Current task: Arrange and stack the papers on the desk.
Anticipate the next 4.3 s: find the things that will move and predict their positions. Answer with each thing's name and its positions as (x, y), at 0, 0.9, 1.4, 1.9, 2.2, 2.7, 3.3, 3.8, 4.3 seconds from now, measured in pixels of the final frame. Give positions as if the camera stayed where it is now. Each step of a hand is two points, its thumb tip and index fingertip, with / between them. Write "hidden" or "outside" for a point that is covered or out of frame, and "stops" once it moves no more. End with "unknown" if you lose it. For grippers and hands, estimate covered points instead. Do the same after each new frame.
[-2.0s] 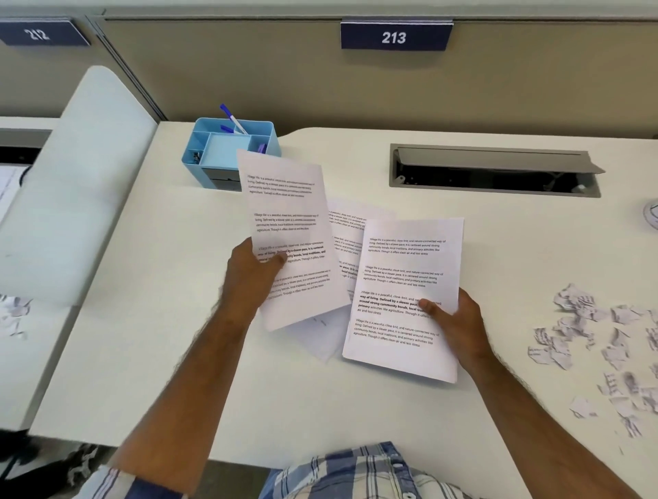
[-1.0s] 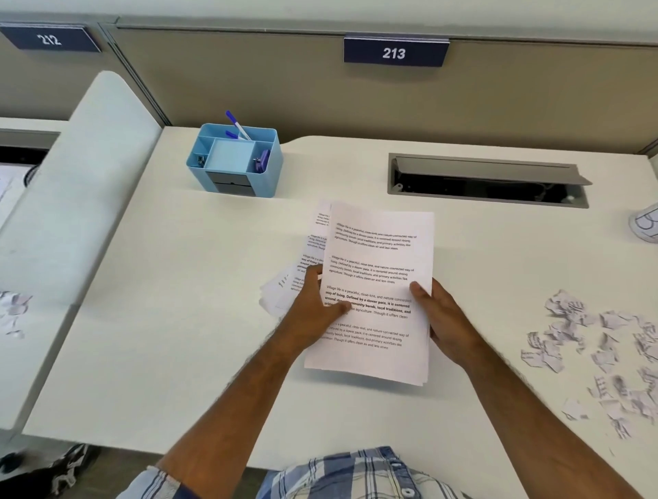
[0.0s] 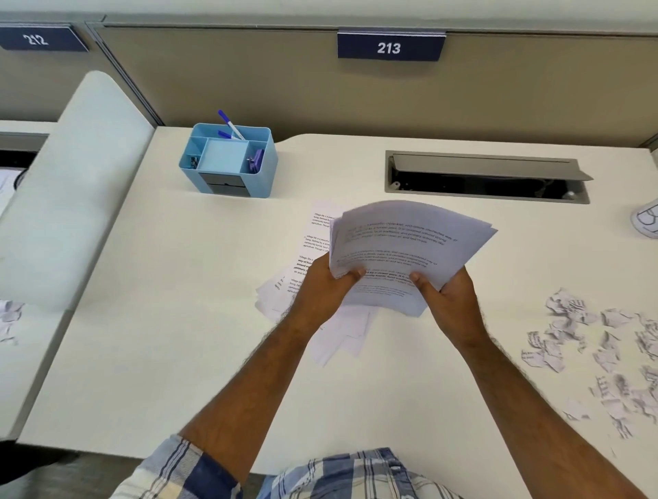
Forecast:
stack of printed papers: (399, 255) (381, 276) (398, 270) (408, 280) (410, 286) (415, 296) (411, 315) (416, 319) (352, 339)
printed paper sheets: (315, 245) (315, 245) (329, 259) (330, 262) (316, 264) (287, 262) (289, 305) (325, 358) (337, 386)
left hand: (363, 266)/(361, 250) (366, 270)/(356, 249) (321, 255)/(285, 249) (312, 265)/(286, 255) (293, 266)/(273, 259) (261, 261)/(254, 253) (263, 289)/(256, 270) (298, 326)/(290, 306) (315, 341)/(318, 315)
right hand: (414, 273)/(426, 253) (408, 284)/(408, 266) (422, 278)/(426, 262) (431, 287)/(435, 271) (434, 295)/(438, 276) (440, 305)/(444, 286) (430, 326)/(433, 306) (415, 327)/(413, 303) (416, 330)/(404, 315)

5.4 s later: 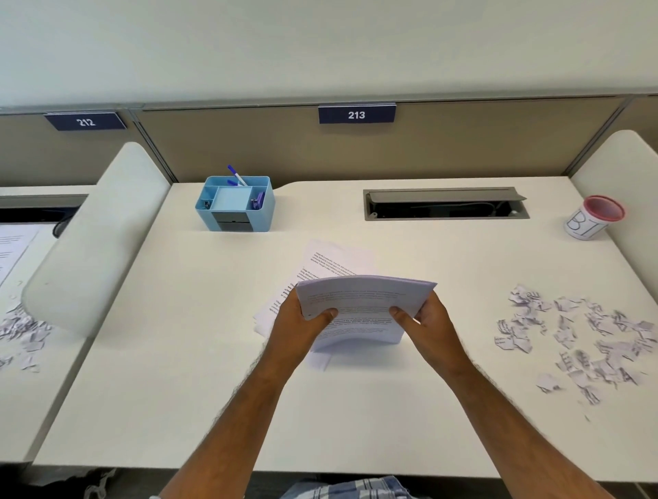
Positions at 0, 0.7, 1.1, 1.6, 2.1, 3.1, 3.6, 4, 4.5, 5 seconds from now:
stack of printed papers: (363, 309) (366, 308) (369, 307) (372, 292) (375, 293) (391, 297) (391, 299) (392, 299) (399, 299) (387, 300)
printed paper sheet: (321, 270) (321, 270) (321, 270) (321, 270) (321, 270) (319, 280) (317, 280) (315, 282) (302, 274) (317, 271)
left hand: (333, 309)/(323, 285) (337, 310)/(335, 294) (339, 310)/(335, 294) (348, 281)/(342, 274) (334, 280)/(324, 274) (297, 304)/(272, 293) (289, 301)/(270, 295) (277, 307)/(268, 300) (264, 296)/(267, 287) (283, 307)/(280, 294)
right hand: (394, 308)/(400, 287) (394, 318)/(401, 291) (396, 318)/(401, 293) (400, 300)/(409, 289) (398, 297)/(399, 289) (413, 301)/(415, 294) (414, 303)/(417, 296) (415, 303)/(417, 296) (421, 306)/(423, 299) (397, 304)/(399, 291)

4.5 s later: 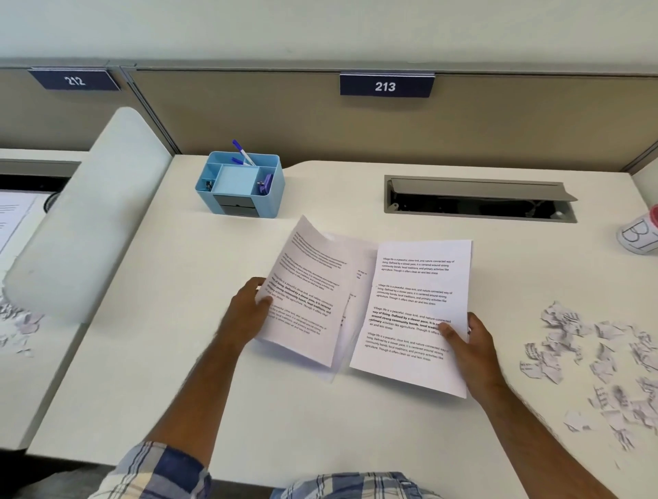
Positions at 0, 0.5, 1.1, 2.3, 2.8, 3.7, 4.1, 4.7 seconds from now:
stack of printed papers: (416, 314) (404, 319) (359, 322) (362, 312) (362, 308) (365, 308) (365, 300) (361, 272)
printed paper sheet: (306, 293) (324, 312) (346, 356) hidden hidden hidden hidden hidden
left hand: (266, 298)/(269, 287) (284, 320)/(281, 304) (315, 367)/(320, 322) (326, 310)/(319, 286) (329, 301)/(322, 279) (336, 307)/(330, 284) (338, 307)/(334, 288) (343, 279)/(337, 269)
right hand: (442, 325)/(445, 316) (415, 326)/(418, 311) (410, 322)/(400, 307) (394, 314)/(401, 292) (394, 311)/(400, 290) (389, 318)/(394, 301) (383, 315)/(390, 300) (383, 288)/(391, 270)

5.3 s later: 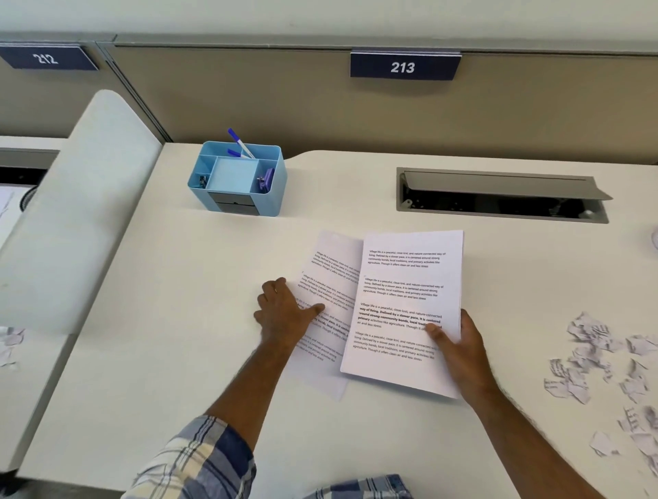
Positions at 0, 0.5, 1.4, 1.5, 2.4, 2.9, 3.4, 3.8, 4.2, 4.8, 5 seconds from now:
stack of printed papers: (405, 311) (416, 313) (416, 314) (414, 316) (411, 316) (362, 342) (370, 324) (369, 328) (369, 333) stops
printed paper sheets: (327, 311) (326, 314) (294, 312) (290, 308) (325, 369) (363, 434) hidden hidden hidden hidden hidden
left hand: (323, 309)/(287, 288) (312, 313)/(280, 297) (265, 290)/(257, 289) (259, 286)/(252, 283) (292, 324)/(289, 307) (328, 360)/(324, 326) (333, 339)/(333, 311) (336, 331)/(328, 303) (339, 323)/(334, 307) (341, 325)/(334, 306) (341, 329)/(334, 302)
right hand: (430, 325)/(438, 308) (438, 329)/(446, 312) (438, 330)/(446, 313) (437, 331)/(445, 314) (416, 325)/(415, 303) (411, 352)/(403, 325) (413, 338)/(411, 320) (407, 334)/(413, 312) (406, 325)/(412, 306) (398, 330)/(410, 309) (399, 329)/(410, 307)

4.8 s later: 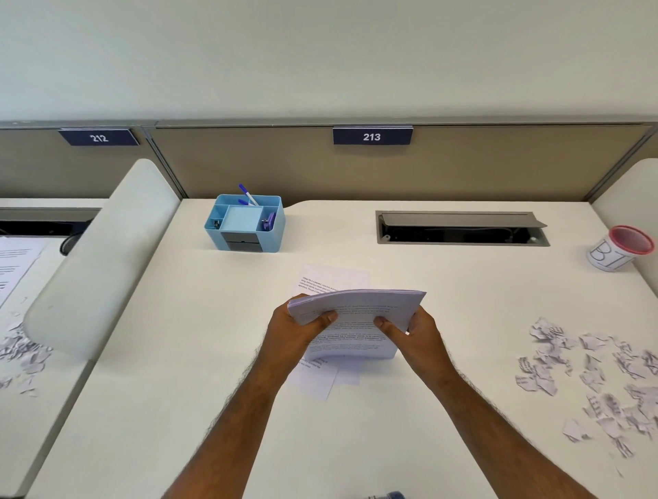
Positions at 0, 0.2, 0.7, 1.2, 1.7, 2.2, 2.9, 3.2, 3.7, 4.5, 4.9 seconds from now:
stack of printed papers: (355, 323) (355, 324) (357, 324) (369, 319) (377, 329) (389, 330) (397, 332) (402, 338) (411, 347) (399, 366) (390, 340)
printed paper sheets: (319, 370) (319, 370) (319, 370) (319, 370) (319, 370) (317, 316) (312, 323) (310, 327) (308, 334) (292, 296) (300, 353)
left hand: (333, 312)/(327, 299) (334, 316)/(327, 298) (337, 327)/(331, 308) (351, 317)/(345, 306) (333, 304)/(337, 309) (308, 325)/(275, 315) (293, 331)/(277, 329) (287, 335)/(274, 329) (284, 343)/(271, 340) (279, 305)/(271, 287) (295, 343)/(287, 326)
right hand: (379, 318)/(387, 302) (379, 317)/(387, 301) (378, 327)/(382, 311) (393, 324)/(399, 310) (397, 327)/(402, 315) (409, 329)/(414, 318) (415, 331)/(421, 321) (421, 336)/(427, 325) (432, 345)/(437, 333) (407, 349)/(412, 338) (389, 336)/(393, 322)

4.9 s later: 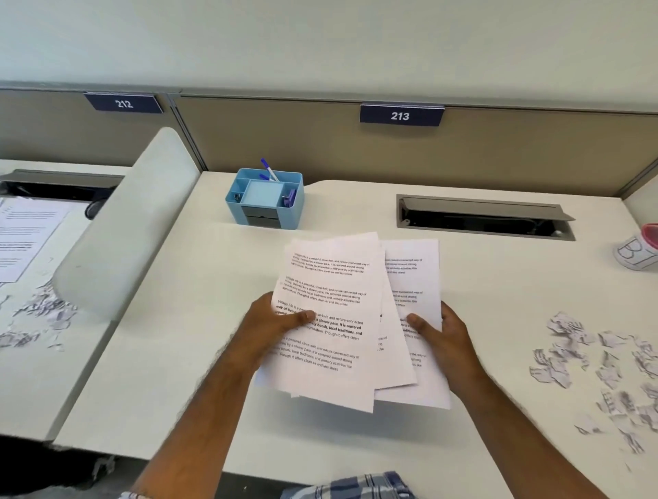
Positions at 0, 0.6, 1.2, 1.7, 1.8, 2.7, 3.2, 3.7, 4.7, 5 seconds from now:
stack of printed papers: (409, 321) (364, 335) (375, 279) (379, 288) (377, 293) (377, 296) (379, 301) (380, 295) stops
printed paper sheets: (329, 322) (353, 337) hidden hidden hidden hidden hidden hidden hidden hidden
left hand: (316, 316)/(308, 299) (335, 334)/(337, 317) (341, 291)/(341, 271) (350, 294)/(344, 271) (349, 298)/(339, 275) (348, 294)/(344, 268) (350, 289)/(340, 273) (348, 281)/(348, 274) (358, 280)/(358, 267) (358, 282)/(357, 269)
right hand: (410, 316)/(414, 303) (413, 307)/(400, 300) (404, 293)/(408, 277) (403, 293)/(412, 278) (401, 295)/(415, 279) (403, 291)/(421, 270) (403, 295)/(422, 278) (404, 285)/(422, 277) (400, 287)/(408, 276) (399, 288)/(407, 275)

